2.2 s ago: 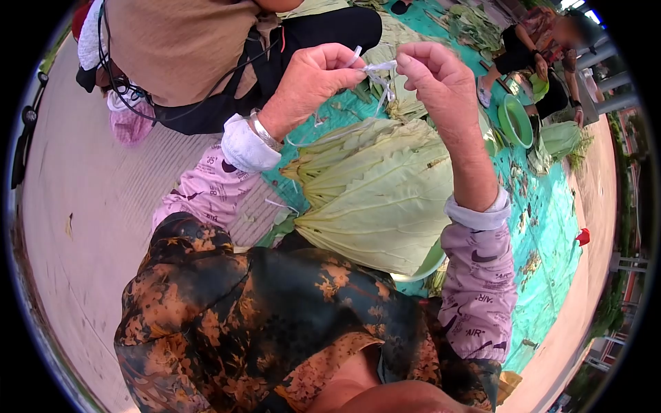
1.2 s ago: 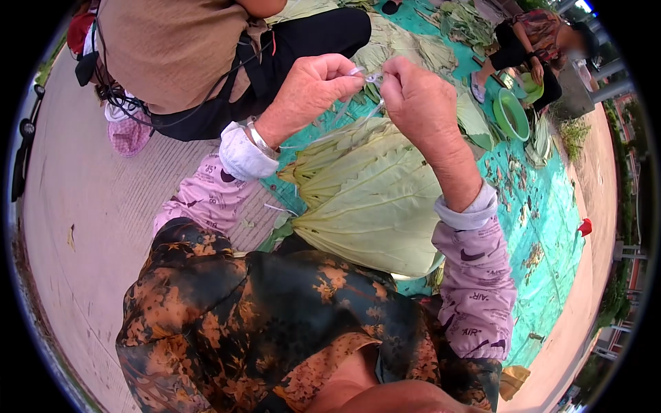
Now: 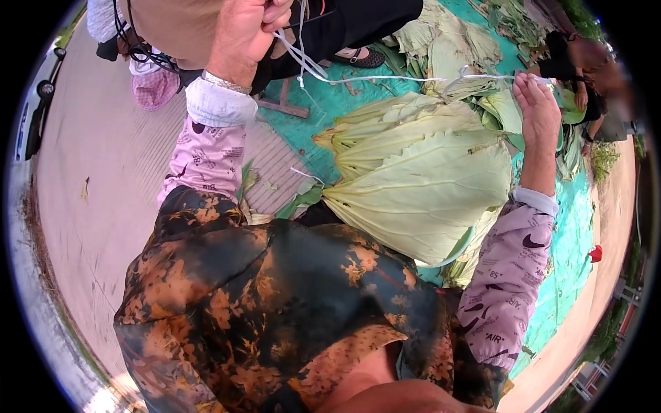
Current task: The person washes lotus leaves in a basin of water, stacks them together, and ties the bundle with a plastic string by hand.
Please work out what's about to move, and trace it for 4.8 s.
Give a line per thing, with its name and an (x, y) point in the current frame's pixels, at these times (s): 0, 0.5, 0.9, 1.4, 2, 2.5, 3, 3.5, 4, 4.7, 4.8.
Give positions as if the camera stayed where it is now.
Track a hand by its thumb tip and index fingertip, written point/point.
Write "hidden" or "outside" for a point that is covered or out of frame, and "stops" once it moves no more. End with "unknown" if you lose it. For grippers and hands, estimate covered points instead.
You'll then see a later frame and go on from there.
long white plastic string: (382, 77) (363, 41) (237, 99) (276, 64) (353, 14) (488, 102) (496, 110) (491, 98) (480, 84) stops
left hand: outside (213, 1)/outside (195, 29)/(206, 29) outside outside (277, 5)/(296, 1) (434, 62)/(447, 59) (483, 101)/(483, 96) (474, 82)/(473, 82) (473, 73)/(473, 78) (473, 72)/(473, 81)
right hand: (533, 80)/(528, 76) (535, 89)/(529, 85) (517, 81)/(510, 76) (365, 92)/(355, 69) (473, 59)/(456, 64) (555, 63)/(552, 62) (565, 60)/(566, 61) (560, 61)/(558, 61) (534, 60)/(516, 53) (493, 102)/(484, 103) (489, 102)/(481, 103)

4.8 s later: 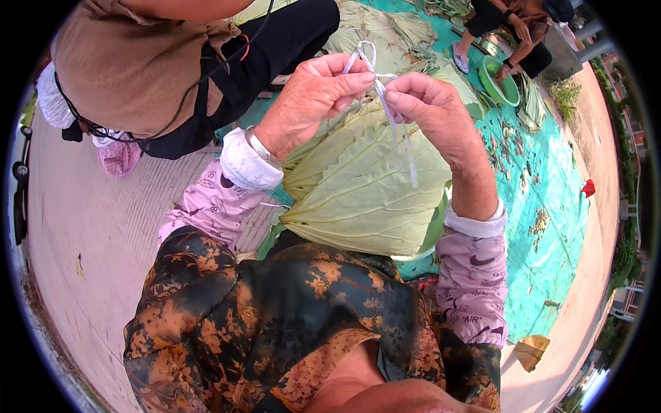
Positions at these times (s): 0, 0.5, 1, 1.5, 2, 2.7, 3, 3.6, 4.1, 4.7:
long white plastic string: (379, 85) (383, 79) (382, 83) (373, 85) (378, 83) (340, 48) (386, 63) (423, 68) (409, 73) (406, 69)
short white plastic string: hidden hidden hidden hidden hidden hidden (330, 103) (242, 135) (171, 193) (184, 182)
left hand: (367, 72)/(371, 80) (362, 60)/(374, 79) (374, 78)/(376, 78) (349, 67)/(349, 68) (321, 57)/(325, 58) (356, 64)/(365, 66) (332, 71)/(343, 62) (237, 140)/(241, 144) (164, 180)/(170, 179) (196, 187)/(189, 188)
right hand: (393, 94)/(387, 97) (407, 81)/(400, 89) (398, 87)/(395, 88) (411, 104)/(402, 87) (458, 114)/(448, 100) (367, 82)/(369, 76) (430, 68)/(424, 70) (444, 83)/(435, 81) (438, 93)/(429, 91) (434, 92)/(425, 89)

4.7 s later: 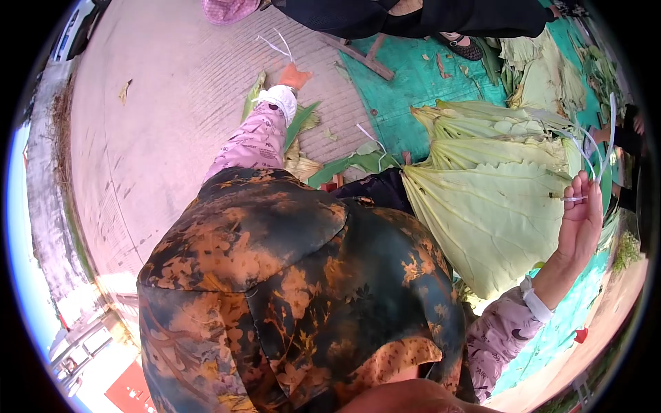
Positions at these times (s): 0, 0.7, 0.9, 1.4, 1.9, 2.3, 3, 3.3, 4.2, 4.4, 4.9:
long white plastic string: (592, 150) (608, 161) (612, 166) (583, 162) (585, 159) (580, 175) (566, 176) (547, 190) (585, 215) (586, 215) (584, 223)
left hand: (304, 69)/(294, 66) (543, 129)/(535, 150) (591, 168)/(585, 191) (582, 111)/(589, 125) (591, 130)/(596, 143) (582, 103)/(590, 116) (563, 74)/(575, 89) (567, 84)/(576, 103) (596, 212)/(582, 223) (592, 218)/(581, 222) (601, 205)/(597, 202)
right hand: (595, 189)/(591, 179) (608, 199)/(604, 189) (611, 201)/(607, 191) (587, 214)/(589, 202) (590, 209)/(588, 203) (586, 243)/(581, 240) (567, 286)/(563, 283) (558, 292)/(556, 287) (609, 207)/(606, 201) (608, 210)/(604, 205) (595, 216)/(597, 214)

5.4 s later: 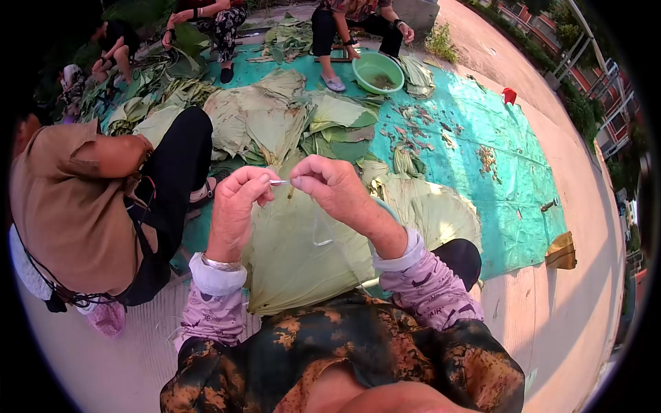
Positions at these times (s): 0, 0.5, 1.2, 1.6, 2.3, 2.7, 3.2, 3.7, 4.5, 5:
long white plastic string: (294, 186) (319, 200) (303, 202) (302, 202) (302, 199) (305, 199) (305, 208) (317, 175) (310, 228) (306, 243)
left hand: (264, 176)/(269, 186) (281, 176)/(280, 168) (281, 168)/(287, 162) (288, 167)/(294, 163) (294, 168)/(298, 166) (299, 168)/(306, 169) (304, 176)/(311, 178) (315, 173)/(321, 180) (313, 192)/(317, 200) (300, 185)/(307, 181)
right hand: (298, 180)/(299, 178) (312, 167)/(307, 164) (299, 168)/(299, 162) (301, 168)/(301, 161) (300, 163)/(300, 158) (305, 162)/(303, 157) (310, 168)/(306, 165) (324, 165)/(322, 163) (347, 150)/(341, 154) (332, 171)/(327, 177)

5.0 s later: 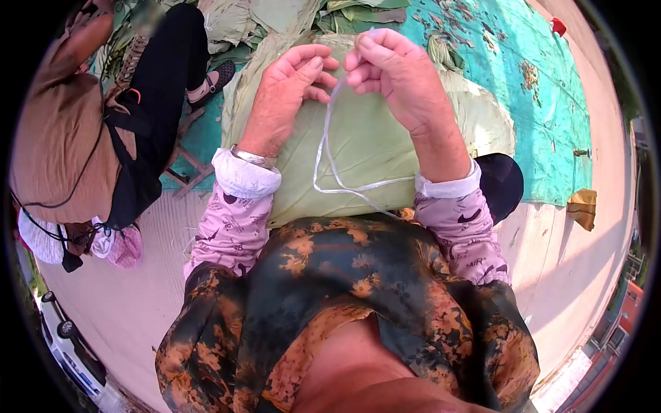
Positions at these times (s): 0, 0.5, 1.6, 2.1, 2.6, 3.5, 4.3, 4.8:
long white plastic string: (326, 139) (338, 166) (414, 131) (421, 116) (359, 61) (323, 38) (325, 42) (325, 44)
left hand: (319, 59)/(329, 54) (357, 9)/(361, 2) (352, 48)/(359, 51) (374, 82)/(376, 94) (359, 47)/(368, 57) (312, 15)/(325, 20) (316, 18)/(327, 23) (315, 20)/(325, 25)
right hand: (368, 39)/(359, 47) (337, 83)/(334, 88) (472, 104)/(469, 106) (444, 87)/(438, 88) (395, 62)/(388, 62) (406, 130)/(408, 122) (396, 141)/(405, 129) (399, 146)/(402, 140)

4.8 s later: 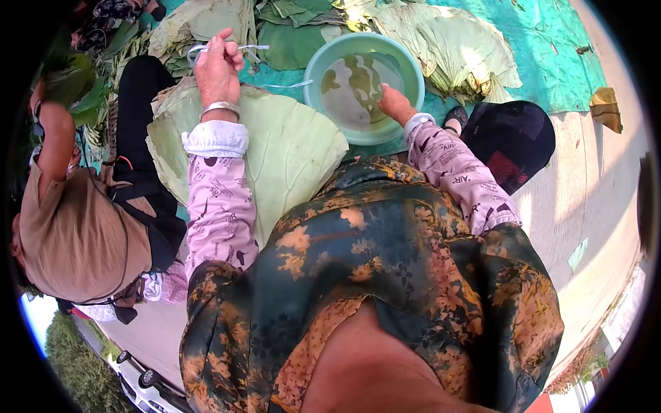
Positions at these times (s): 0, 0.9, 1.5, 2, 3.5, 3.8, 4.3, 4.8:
long white plastic string: (240, 47) (239, 50) (238, 48) (237, 49) (238, 51) (249, 50) (244, 50) (262, 33)
left hand: (216, 36)/(231, 32) (215, 36)/(229, 32) (216, 38)/(230, 33) (216, 38)/(231, 33) (223, 36)/(237, 34) (231, 33)/(245, 30) (232, 33)/(249, 30) (236, 25)/(251, 21)
right hand: (383, 98)/(384, 90) (379, 94)/(385, 82) (388, 86)/(397, 76) (388, 85)/(397, 77) (385, 94)/(382, 84) (307, 21)/(308, 15) (256, 51)/(262, 53) (275, 27)/(281, 30)

